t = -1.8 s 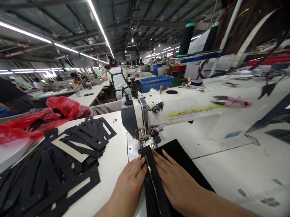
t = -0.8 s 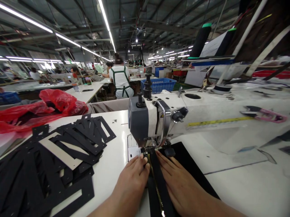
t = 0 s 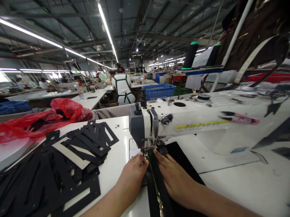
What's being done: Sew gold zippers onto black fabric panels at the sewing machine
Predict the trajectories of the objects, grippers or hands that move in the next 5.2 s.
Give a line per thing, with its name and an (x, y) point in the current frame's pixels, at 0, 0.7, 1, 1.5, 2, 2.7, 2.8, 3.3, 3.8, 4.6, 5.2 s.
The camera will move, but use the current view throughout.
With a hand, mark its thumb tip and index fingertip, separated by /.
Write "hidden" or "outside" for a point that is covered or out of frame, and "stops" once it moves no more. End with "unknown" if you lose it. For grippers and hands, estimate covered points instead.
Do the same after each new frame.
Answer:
black fabric panel with gold zipper: (168, 180) (174, 181) (174, 179) (175, 179) (174, 172) (169, 160) (168, 159) (166, 155) (165, 157) (163, 160) (162, 157)
left hand: (147, 165)/(151, 164) (148, 190)/(157, 183) (145, 189)/(155, 182) (149, 190)/(156, 183) (150, 182)/(154, 177) (147, 168)/(152, 165) (144, 166)/(151, 162) (143, 163)/(149, 161) (143, 164)/(149, 167) (147, 174)/(151, 173) (147, 174)/(155, 168)
right hand: (159, 172)/(147, 159) outside/(154, 211) outside outside (169, 210)/(156, 198) (161, 182)/(151, 174) (160, 178)/(150, 171) (156, 175)/(150, 176) (150, 166)/(145, 164) (159, 157)/(155, 157) (157, 156)/(156, 158)

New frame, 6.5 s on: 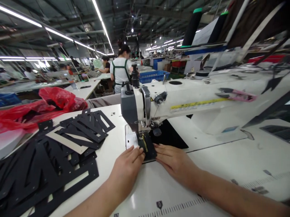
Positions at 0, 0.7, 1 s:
black fabric panel with gold zipper: (159, 140) (158, 133) (157, 132)
left hand: (142, 159)/(147, 157) (139, 148)/(145, 148) (139, 142)/(142, 143)
right hand: (158, 159)/(150, 157) (153, 148)/(150, 152) (151, 142)/(144, 144)

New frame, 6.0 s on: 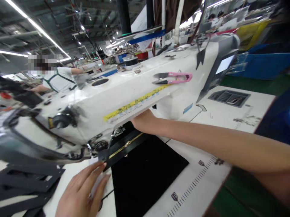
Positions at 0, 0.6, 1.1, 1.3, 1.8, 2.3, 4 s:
black fabric panel with gold zipper: (138, 163) (141, 168) (137, 166) (139, 165) (141, 164) (139, 162) (120, 204)
left hand: (107, 184)/(108, 170) (99, 171)/(106, 169) (103, 174)/(110, 168) (105, 174)/(111, 168) (104, 169)/(109, 167) (101, 169)/(107, 168) (103, 192)/(109, 181)
right hand: (128, 117)/(126, 113) (116, 173)/(111, 168) (115, 168)/(109, 165) (115, 169)/(109, 164) (114, 168)/(108, 162) (112, 168)/(106, 162) outside/(121, 213)

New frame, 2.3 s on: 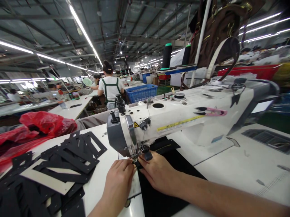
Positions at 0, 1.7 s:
black fabric panel with gold zipper: (167, 172) (152, 200)
left hand: (133, 166)/(136, 168) (133, 187)/(139, 180)
right hand: (142, 169)/(136, 162) (178, 215)/(160, 204)

